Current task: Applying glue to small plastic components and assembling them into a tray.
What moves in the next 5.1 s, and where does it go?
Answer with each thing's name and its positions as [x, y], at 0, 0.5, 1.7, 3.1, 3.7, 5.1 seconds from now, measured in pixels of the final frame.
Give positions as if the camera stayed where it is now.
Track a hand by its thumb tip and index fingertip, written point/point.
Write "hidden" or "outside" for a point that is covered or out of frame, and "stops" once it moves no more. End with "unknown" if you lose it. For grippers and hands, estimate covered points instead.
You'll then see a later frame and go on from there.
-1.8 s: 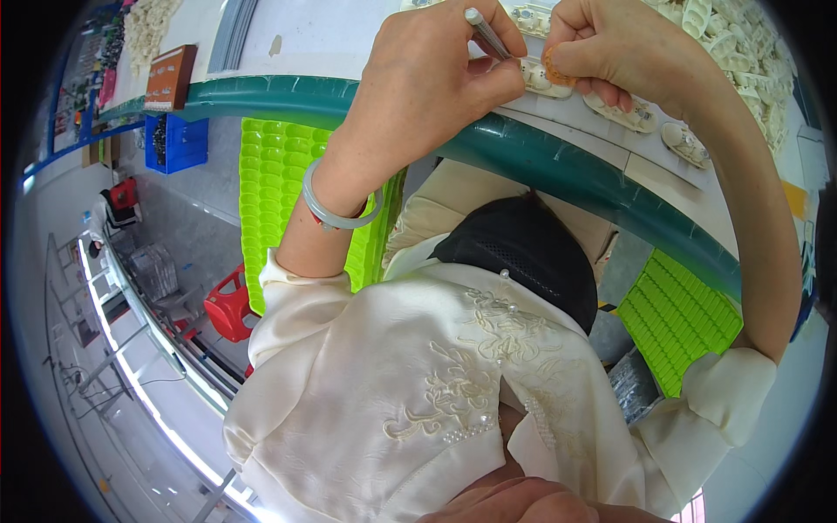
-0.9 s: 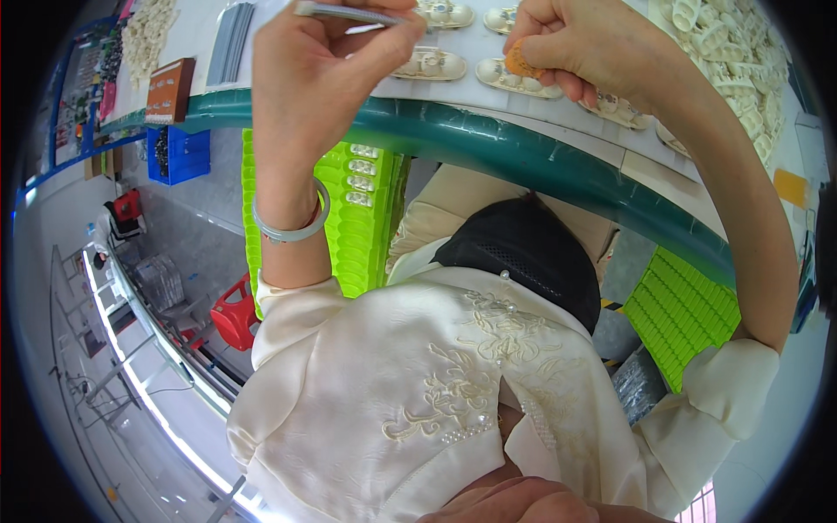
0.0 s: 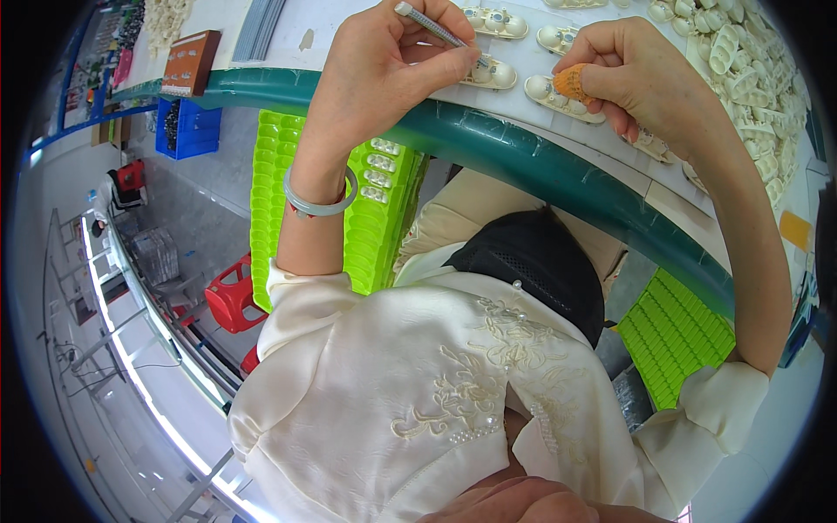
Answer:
silver rod of stacked magnets: [434, 29] [459, 38] [412, 27] [332, 21] [370, 89] [540, 34]
left hand: [466, 58]/[460, 32] [482, 68]/[477, 50] [438, 40]/[426, 25] [378, 23]/[368, 13] [402, 90]/[393, 73] [555, 66]/[548, 49]
right hand: [575, 78]/[567, 83] [546, 59]/[549, 71] [482, 61]/[507, 68] [459, 44]/[476, 59] [453, 50]/[480, 66] [592, 123]/[591, 90]

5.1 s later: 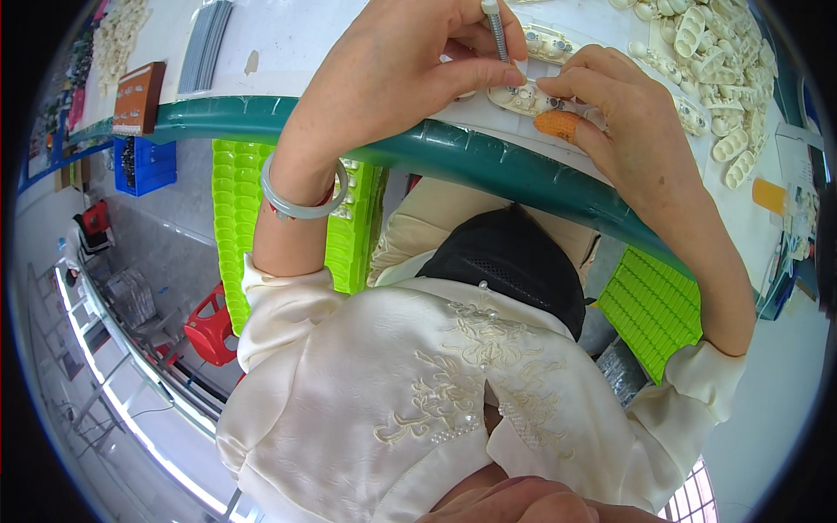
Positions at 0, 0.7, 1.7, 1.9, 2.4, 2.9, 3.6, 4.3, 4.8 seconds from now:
silver rod of stacked magnets: [498, 34] [501, 26] [511, 65] [502, 69] [412, 3] [402, 144] [576, 139] [668, 114] [667, 113]
left hand: [516, 67]/[508, 50] [522, 52]/[511, 29] [515, 94]/[516, 69] [509, 94]/[511, 71] [475, 24]/outside [435, 151]/[423, 131] [583, 155]/[587, 134] [655, 140]/[658, 125] [648, 136]/[654, 121]
right hand: [557, 120]/[554, 86] [557, 117]/[551, 84] [554, 83]/[552, 97] [552, 86]/[555, 101] [563, 80]/[577, 96] [499, 78]/[510, 74] [686, 130]/[685, 105] [667, 180]/[674, 151] [669, 179]/[678, 152]

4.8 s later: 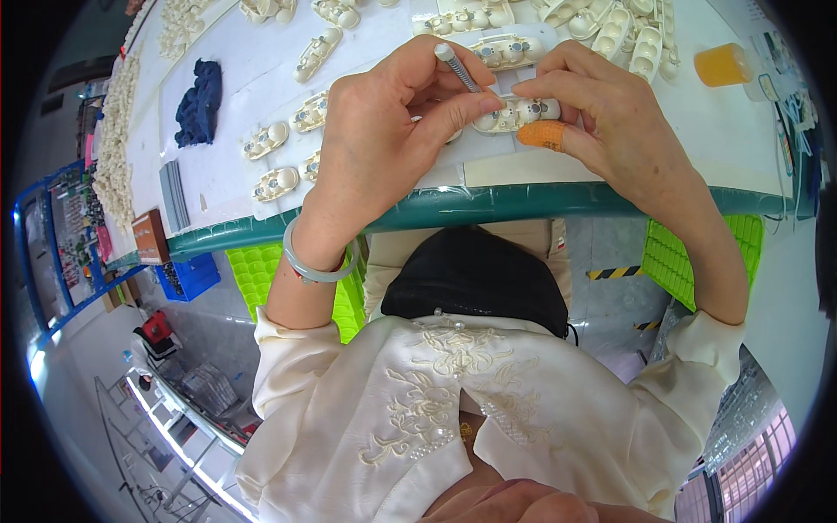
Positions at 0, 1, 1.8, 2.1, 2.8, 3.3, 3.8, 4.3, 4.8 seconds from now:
silver rod of stacked magnets: [462, 73] [475, 75] [238, 66] [170, 146] [199, 144] stops
squeeze bottle of amber glue: [726, 64] [726, 64] [726, 64] [726, 64] [726, 64] [726, 64] [726, 64] [726, 64] [744, 78]
left hand: [472, 108]/[468, 88] [491, 112]/[487, 85] [291, 58]/[271, 40] [189, 130]/[188, 122] [211, 130]/[204, 125] [481, 190]/[513, 129] [463, 185]/[510, 135] [465, 190]/[499, 131] [503, 205]/[515, 132]
right hand: [539, 133]/[532, 96] [544, 123]/[524, 89] [523, 103]/[516, 94] [546, 106]/[544, 92] [565, 111]/[562, 96] [549, 116]/[538, 102] [540, 124]/[530, 105] [703, 80]/[748, 77] [737, 84]/[746, 31]

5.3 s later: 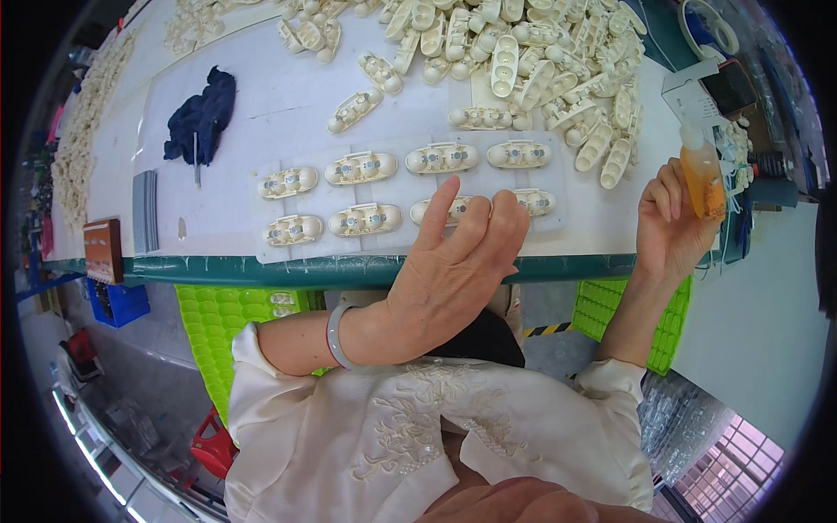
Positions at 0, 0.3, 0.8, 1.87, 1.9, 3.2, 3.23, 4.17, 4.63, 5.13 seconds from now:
squeeze bottle of amber glue: [702, 177] [685, 164] [664, 153] [343, 188] [343, 186] [367, 202] [366, 202] [399, 218] [406, 214] [449, 210]
left hand: [498, 270]/[519, 217] [497, 266]/[521, 212] [350, 181]/[352, 119] [184, 83]/[160, 62] [186, 83]/[163, 60] [196, 81]/[186, 78] [198, 82]/[188, 78] [209, 93]/[205, 83] [295, 173]/[299, 157] [300, 171]/[309, 160]
right hand: [724, 195]/[700, 141] [712, 177]/[683, 133] [703, 170]/[670, 129] [305, 206]/[333, 145] [305, 206]/[334, 145] [338, 210]/[349, 160] [336, 211]/[349, 160] [355, 228]/[386, 179] [365, 224]/[394, 171] [394, 222]/[447, 165]

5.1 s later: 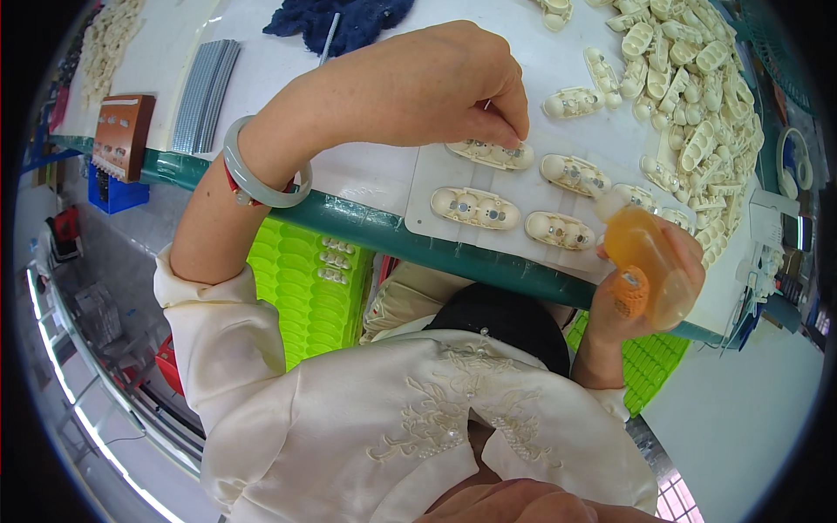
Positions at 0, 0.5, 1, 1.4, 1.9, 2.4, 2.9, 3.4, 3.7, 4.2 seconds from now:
squeeze bottle of amber glue: [647, 264] [643, 255] [642, 253] [643, 259] [657, 277] [657, 278] [676, 298] [667, 281] [669, 284] [678, 288]
left hand: [502, 138]/[511, 129] [503, 145]/[518, 140] [500, 144]/[517, 142] [492, 136]/[513, 136] [486, 141]/[506, 138] [481, 147]/[506, 141] [479, 149]/[505, 140] [473, 147]/[497, 139] stops
right hand: [608, 257]/[665, 228] [610, 242]/[661, 219] [608, 241]/[657, 216] [616, 248]/[660, 224] [635, 270]/[673, 248] [624, 265]/[666, 246] [650, 286]/[684, 267] [650, 273]/[682, 257] [648, 274]/[682, 258] [660, 277]/[686, 260]

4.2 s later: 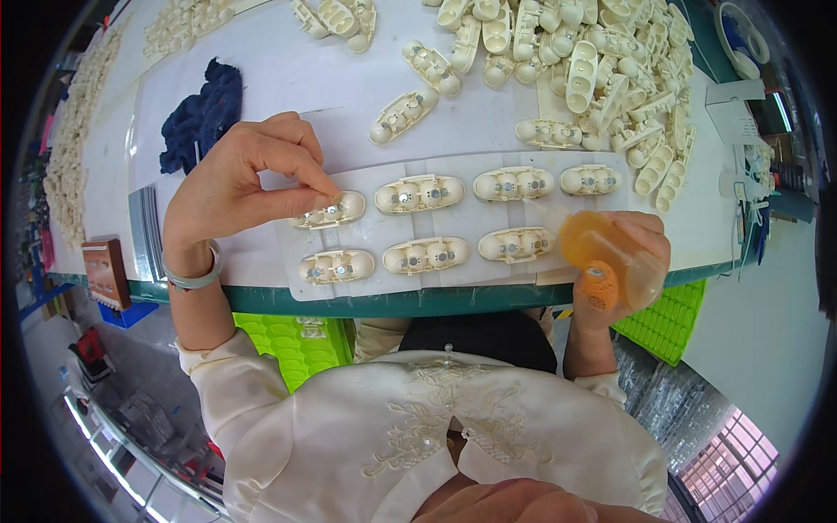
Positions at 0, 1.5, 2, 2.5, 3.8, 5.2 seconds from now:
squeeze bottle of amber glue: [611, 258] [622, 258] [645, 260] [646, 261] [644, 244] [663, 250]
left hand: [318, 210]/[331, 196] [319, 193]/[333, 174] [522, 173]/[531, 161] [517, 171]/[529, 165] [503, 171]/[511, 164] [501, 169]/[512, 163]
right hand: [578, 255]/[615, 219] [598, 248]/[634, 226] [626, 250]/[656, 234] [631, 247]/[660, 230] [627, 240]/[655, 216] [660, 253]/[673, 225]

